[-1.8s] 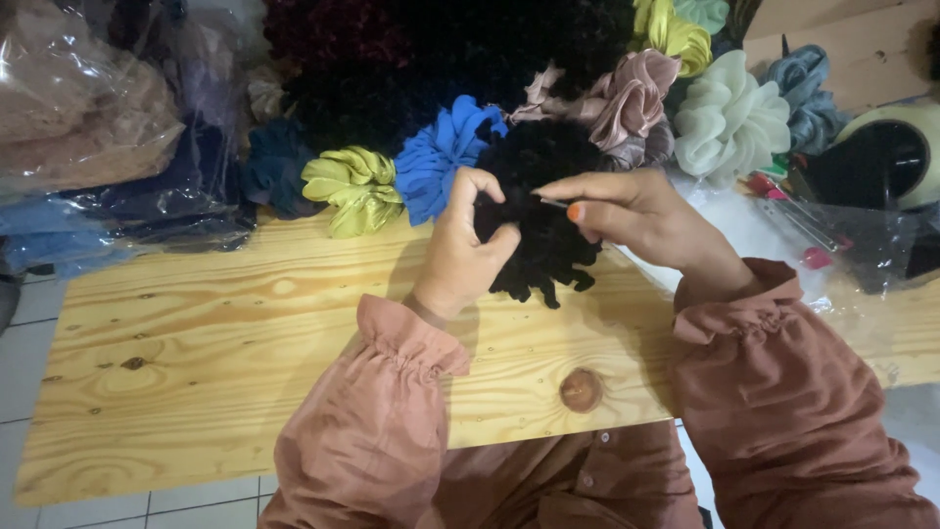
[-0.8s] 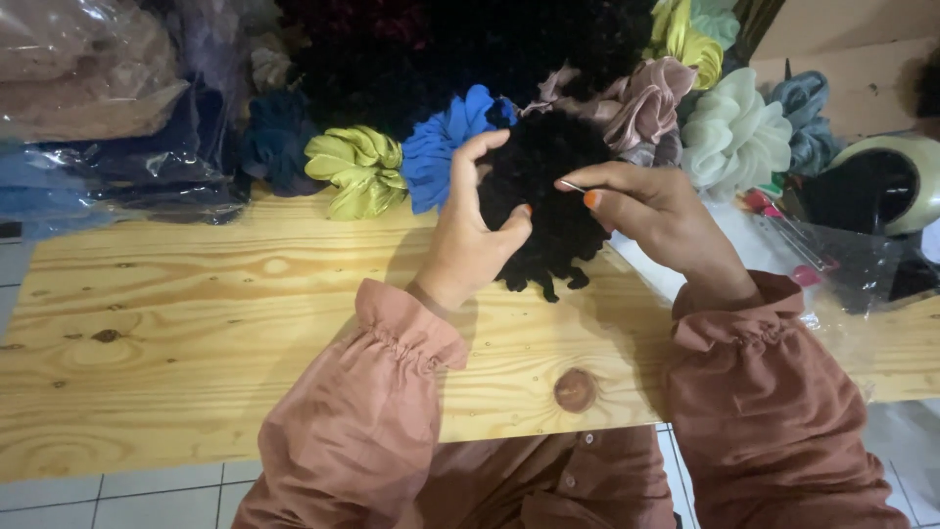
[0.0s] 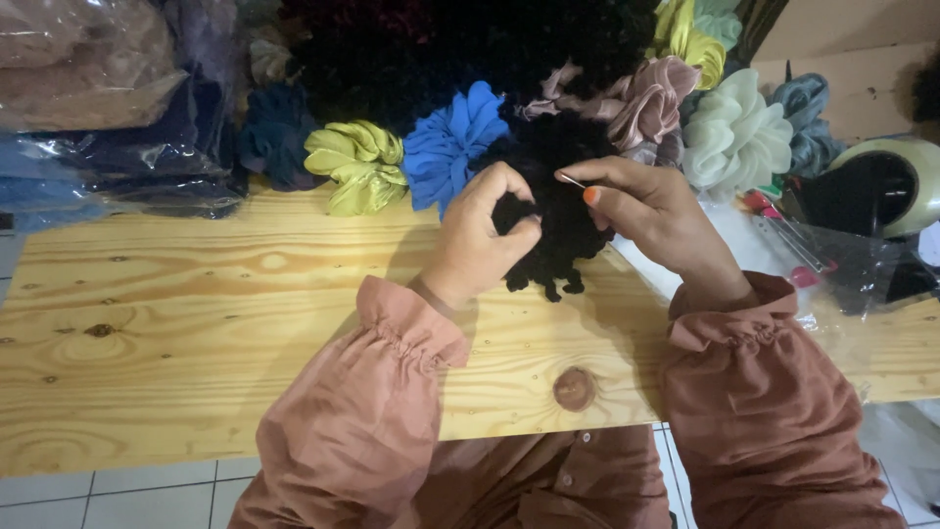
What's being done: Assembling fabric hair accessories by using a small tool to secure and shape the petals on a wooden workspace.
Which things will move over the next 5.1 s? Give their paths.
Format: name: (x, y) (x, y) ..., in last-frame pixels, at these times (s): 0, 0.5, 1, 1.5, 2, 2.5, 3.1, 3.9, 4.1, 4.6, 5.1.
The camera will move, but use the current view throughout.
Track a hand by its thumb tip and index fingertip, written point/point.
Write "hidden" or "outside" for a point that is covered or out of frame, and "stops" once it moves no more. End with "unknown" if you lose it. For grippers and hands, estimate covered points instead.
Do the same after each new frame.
black ruffled fabric scrunchie: (546, 209) (543, 209) (545, 185) (546, 187) (543, 191) (542, 193) (535, 195) stops
small metal snipping tool: (576, 184) (569, 185) (570, 192) (560, 196) (573, 195) (575, 204) (586, 197) (549, 184) stops
left hand: (539, 215)/(527, 201) (542, 207)/(505, 156) (523, 195)/(509, 117) (539, 208)/(524, 131) (518, 195)/(506, 155) (523, 186)/(513, 154) (511, 196)/(528, 183) (530, 194)/(519, 161) (529, 193)/(515, 158) (533, 199)/(522, 168) (519, 177)/(499, 165)
right hand: (591, 190)/(564, 171) (588, 193)/(559, 172) (585, 205)/(561, 181) (576, 206)/(557, 196) (594, 206)/(562, 184) (594, 216)/(560, 190) (596, 211)/(561, 179) (568, 194)/(538, 175) (575, 188)/(544, 169) stops

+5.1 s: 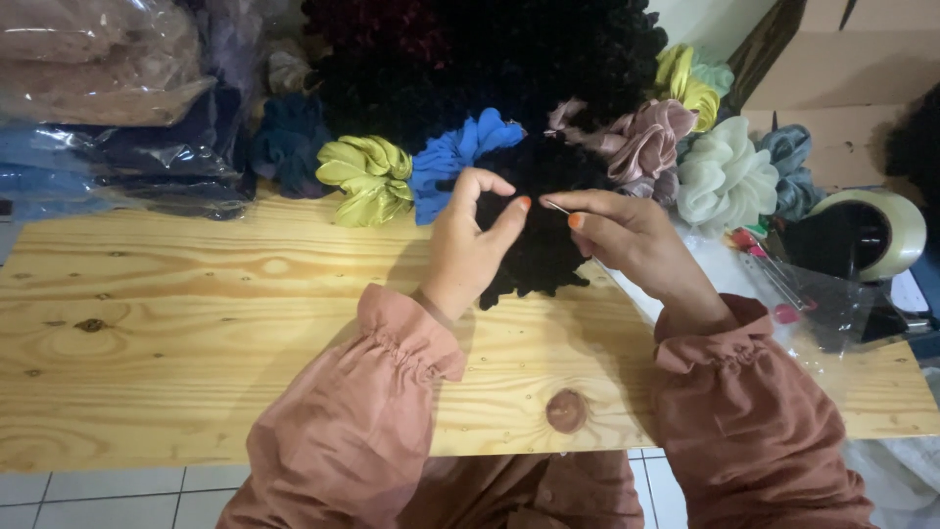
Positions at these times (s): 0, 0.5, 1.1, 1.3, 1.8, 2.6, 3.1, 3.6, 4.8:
small metal snipping tool: (561, 210) (576, 199) (562, 205) (567, 205) (564, 202) (555, 211) (560, 211) (608, 186) (602, 223)
left hand: (526, 203)/(508, 190) (521, 210)/(511, 186) (495, 189)/(493, 181) (501, 189)/(493, 184) (526, 200)/(513, 186) (498, 192)/(504, 190) (493, 183)/(496, 176) (535, 213)/(516, 168) (541, 212)/(536, 184)
right hand: (580, 219)/(553, 196) (584, 205)/(561, 176) (572, 213)/(554, 186) (578, 214)/(560, 188) (579, 213)/(554, 187) (569, 221)/(550, 200) (574, 217)/(555, 197) (583, 201)/(600, 144) (572, 235)/(574, 211)

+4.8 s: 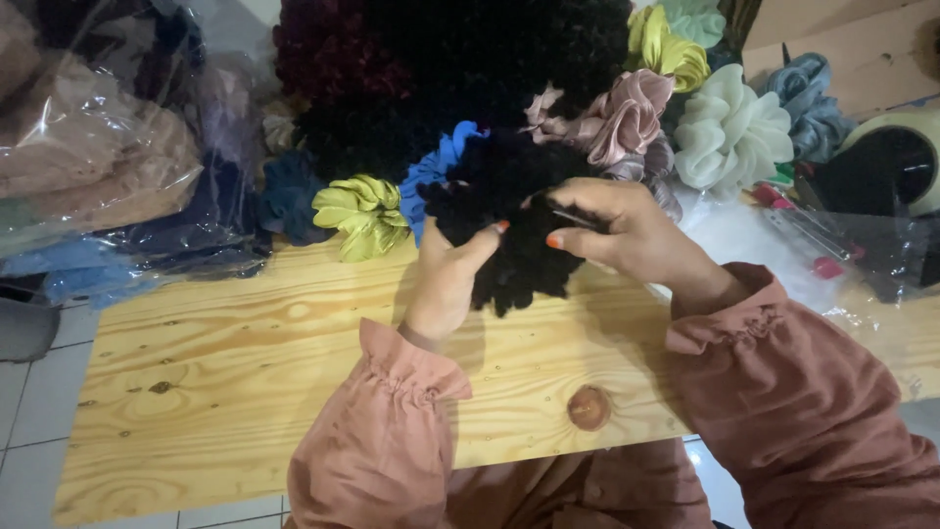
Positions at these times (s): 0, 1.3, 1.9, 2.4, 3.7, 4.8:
small metal snipping tool: (574, 219) (537, 220) (570, 209) (548, 226) (555, 221) (543, 228)
left hand: (515, 220)/(504, 193) (533, 238)/(507, 230) (491, 227)/(478, 205) (519, 236)/(492, 215) (486, 223)/(477, 198) (493, 220)/(480, 221)
right hand: (547, 237)/(544, 213) (556, 222)/(527, 214) (578, 210)/(544, 198) (559, 234)/(520, 220) (567, 226)/(535, 217) (558, 233)/(532, 222)

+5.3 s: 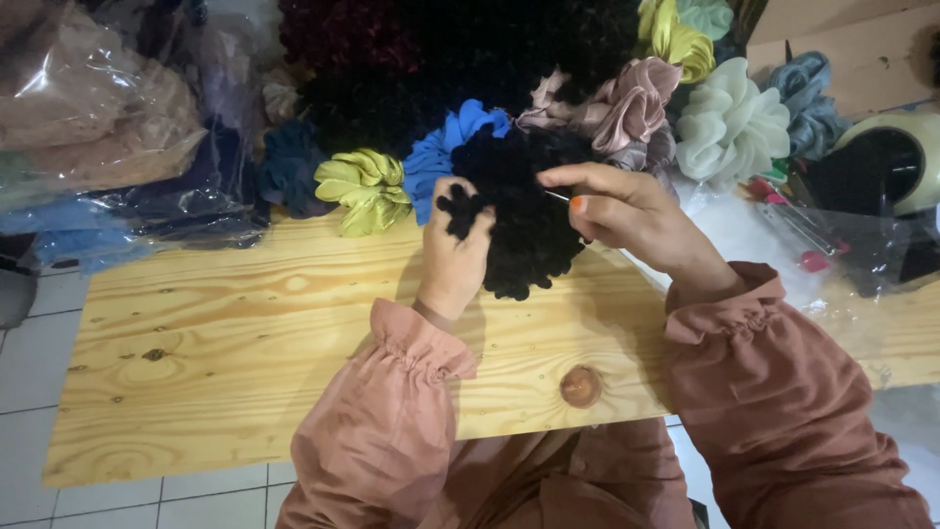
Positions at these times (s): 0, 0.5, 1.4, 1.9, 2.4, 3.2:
small metal snipping tool: (561, 197) (542, 236) (557, 202) (566, 198) (563, 199) (556, 199)
left hand: (487, 203)/(473, 194) (510, 209)/(484, 196) (484, 214)/(472, 189) (480, 217)/(466, 159) (507, 243)/(520, 215) (510, 225)/(502, 210)
right hand: (577, 205)/(542, 181) (561, 237)/(528, 202) (572, 207)/(538, 195) (580, 202)/(548, 190) (580, 207)/(545, 194) (571, 204)/(545, 193)

